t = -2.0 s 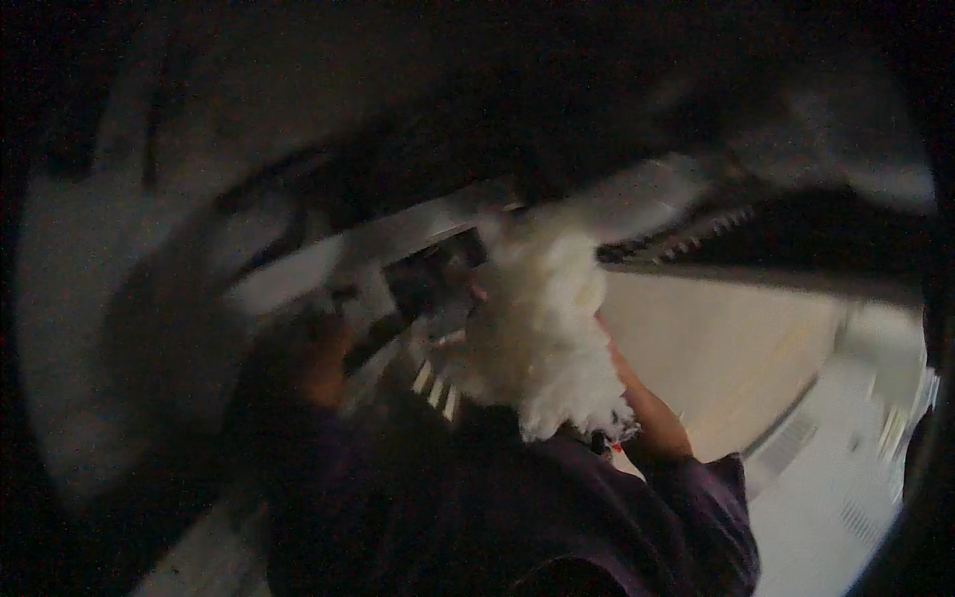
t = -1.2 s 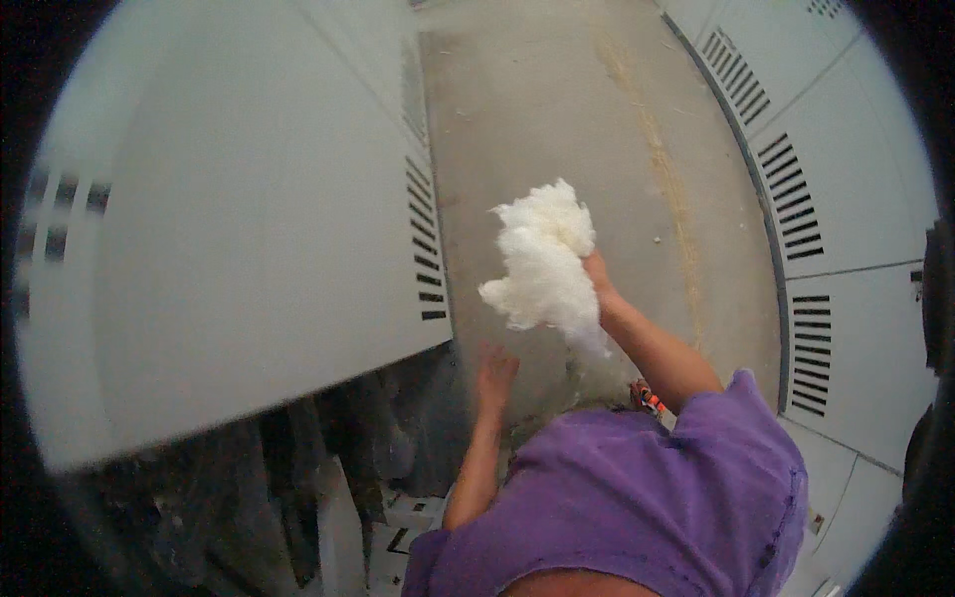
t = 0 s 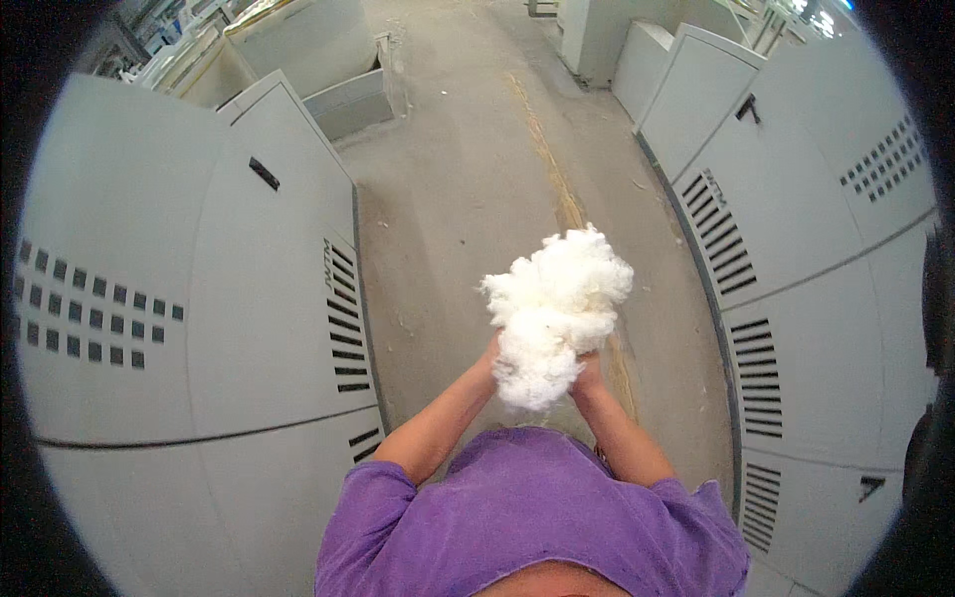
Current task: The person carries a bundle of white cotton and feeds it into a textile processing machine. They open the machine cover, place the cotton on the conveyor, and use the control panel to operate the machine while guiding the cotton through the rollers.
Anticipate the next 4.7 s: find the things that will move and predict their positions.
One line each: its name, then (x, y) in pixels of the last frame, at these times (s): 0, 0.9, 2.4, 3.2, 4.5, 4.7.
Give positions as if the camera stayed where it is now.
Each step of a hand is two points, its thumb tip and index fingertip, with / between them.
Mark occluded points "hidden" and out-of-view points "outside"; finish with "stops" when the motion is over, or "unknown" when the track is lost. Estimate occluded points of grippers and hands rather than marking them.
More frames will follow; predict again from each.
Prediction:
bundle of white cotton: (552, 310) (569, 103) (363, 105) (285, 146) (244, 159) (244, 159)
long white cotton rope: hidden hidden (241, 211) (241, 211) (201, 169) (215, 190)
left hand: (540, 335)/(545, 316) (335, 126)/(327, 128) (258, 99)/(248, 103) (248, 118)/(241, 122) (185, 172)/(186, 174) (187, 181)/(192, 185)
right hand: (550, 345)/(558, 317) (548, 76)/(548, 82) (339, 64)/(341, 67) (258, 108)/(263, 111) (158, 102)/(159, 99) (152, 86)/(152, 85)

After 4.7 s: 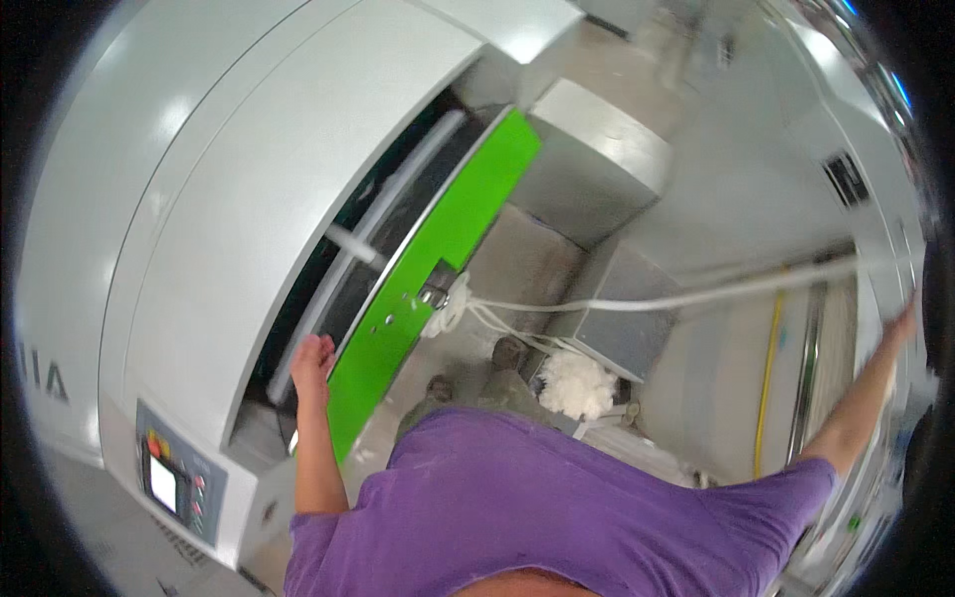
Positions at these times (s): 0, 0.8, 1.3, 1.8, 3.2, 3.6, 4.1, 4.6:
grey hinged machine cover: (284, 187) (296, 181) (223, 209) (224, 211) (134, 256) stops
long white cotton rope: (522, 307) (474, 316) (478, 304) (477, 295) (494, 325) (490, 312) (496, 322) (489, 321)
left hand: (311, 339)/(317, 341) (220, 358)/(229, 350) (177, 390)/(175, 368) (189, 386)/(200, 377) (188, 457)/(173, 466) (202, 493)/(204, 503) (198, 495)/(193, 514) (197, 495)/(195, 514)
right hand: (908, 295)/(909, 292) (483, 332)/(475, 326) (510, 352)/(500, 335) (497, 327)/(496, 300) (581, 361)/(581, 363) (520, 321)/(521, 324) (547, 350)/(547, 350) (526, 343)/(526, 344)

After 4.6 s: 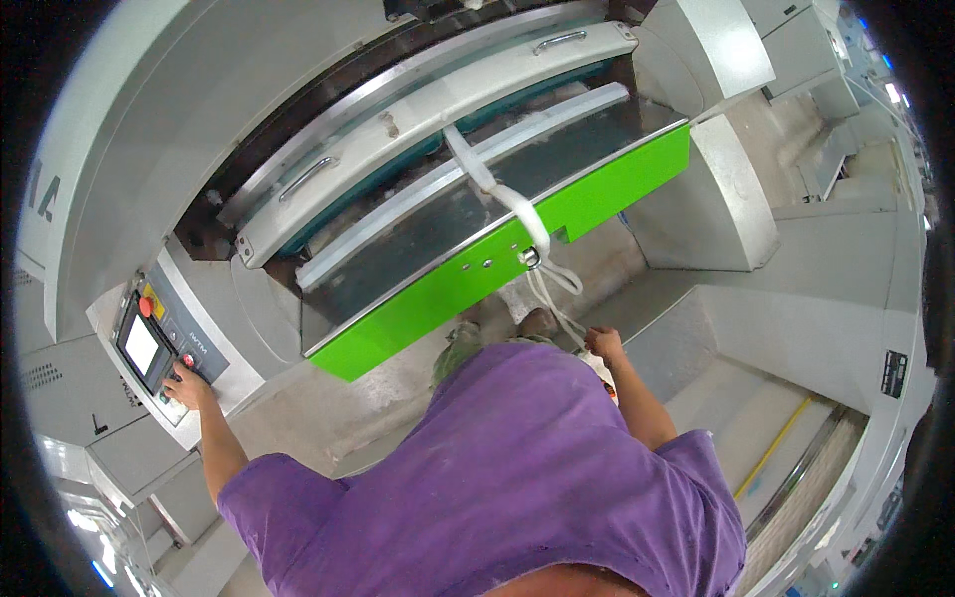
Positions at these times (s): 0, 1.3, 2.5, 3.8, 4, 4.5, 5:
long white cotton rope: (543, 284) (540, 291) (544, 216) (530, 295) stops

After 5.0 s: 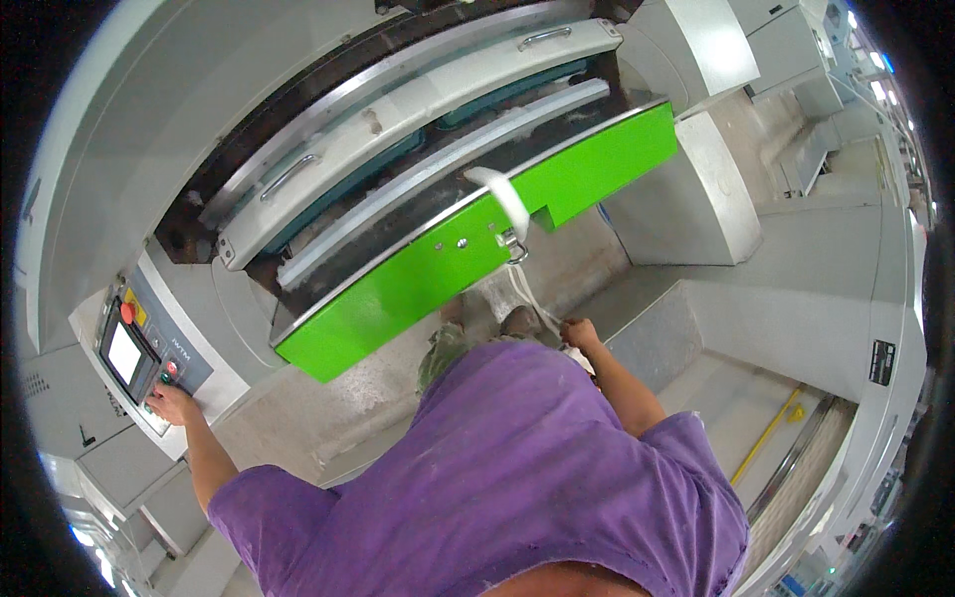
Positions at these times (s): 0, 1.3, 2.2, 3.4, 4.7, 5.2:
long white cotton rope: (519, 284) (500, 262) stops
right hand: (560, 328)/(559, 323) (560, 334)/(561, 334) (559, 327)/(559, 329) (558, 328)/(558, 331) (555, 335)/(555, 336) (533, 305)/(551, 280)

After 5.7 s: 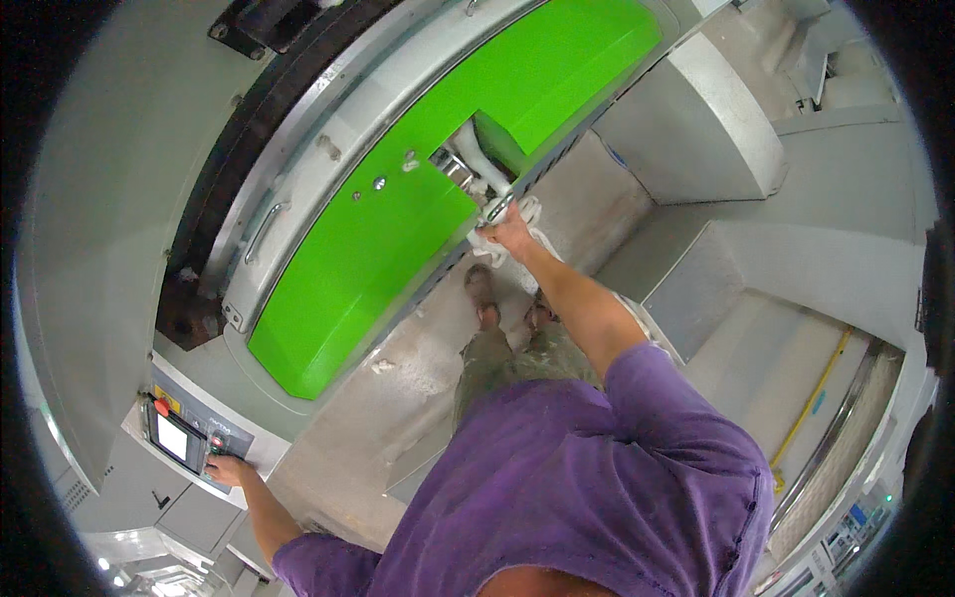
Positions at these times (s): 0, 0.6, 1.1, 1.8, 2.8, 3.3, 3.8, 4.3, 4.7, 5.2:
long white cotton rope: (504, 239) (481, 283) (549, 260) (512, 277) stops
fluffy white cotton web: hidden hidden hidden hidden hidden (343, 190) (343, 190) (343, 190) (406, 152) (430, 138)
right hand: (477, 233)/(499, 200) (495, 330)/(487, 320) (661, 295)/(665, 293) (593, 272)/(602, 251) (604, 281)/(603, 278) (595, 300)/(592, 291) (601, 295)/(600, 291) (512, 256)/(511, 226) (419, 175)/(416, 115) (517, 127)/(508, 124)

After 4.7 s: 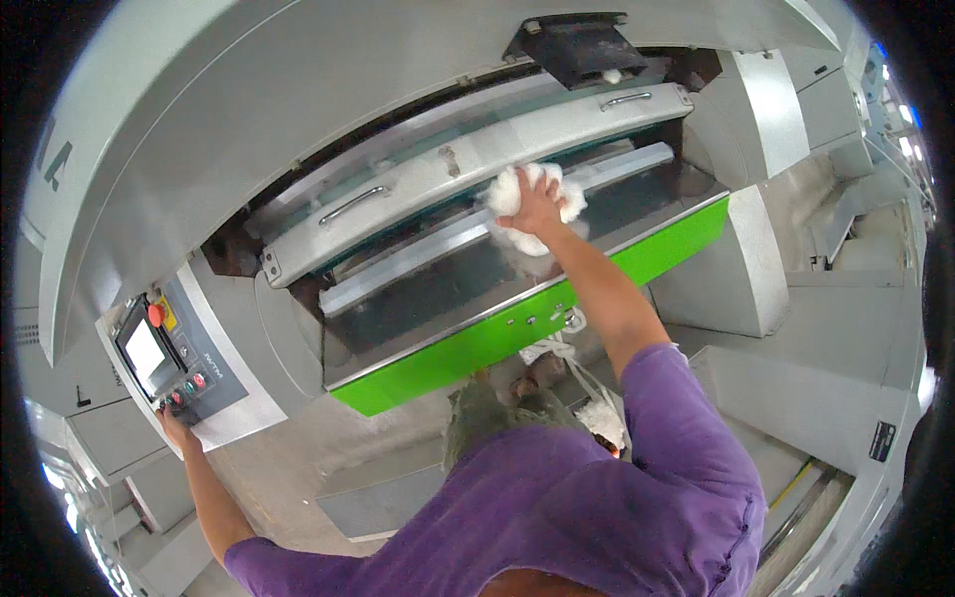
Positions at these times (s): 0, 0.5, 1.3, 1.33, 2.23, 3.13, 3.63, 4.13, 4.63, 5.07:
fluffy white cotton web: (534, 206) (568, 207) (623, 322) (625, 318) (617, 309) (594, 246) (577, 226) (594, 232) (574, 239) (680, 235)
left hand: (165, 404)/(163, 398) (166, 397)/(156, 390) (555, 219)/(543, 218) (564, 222)/(555, 225) (491, 184)/(490, 189) (608, 333)/(606, 320) (588, 230)/(601, 238) (658, 269)/(665, 264) (669, 246)/(687, 254) (743, 235)/(748, 243)
right hand: (503, 225)/(523, 172) (606, 223)/(596, 216) (689, 397)/(686, 383) (681, 391)/(680, 376) (668, 424)/(670, 411) (543, 211)/(538, 226) (587, 298)/(598, 305) (676, 261)/(654, 256) (699, 252)/(683, 241) (755, 244)/(747, 233)

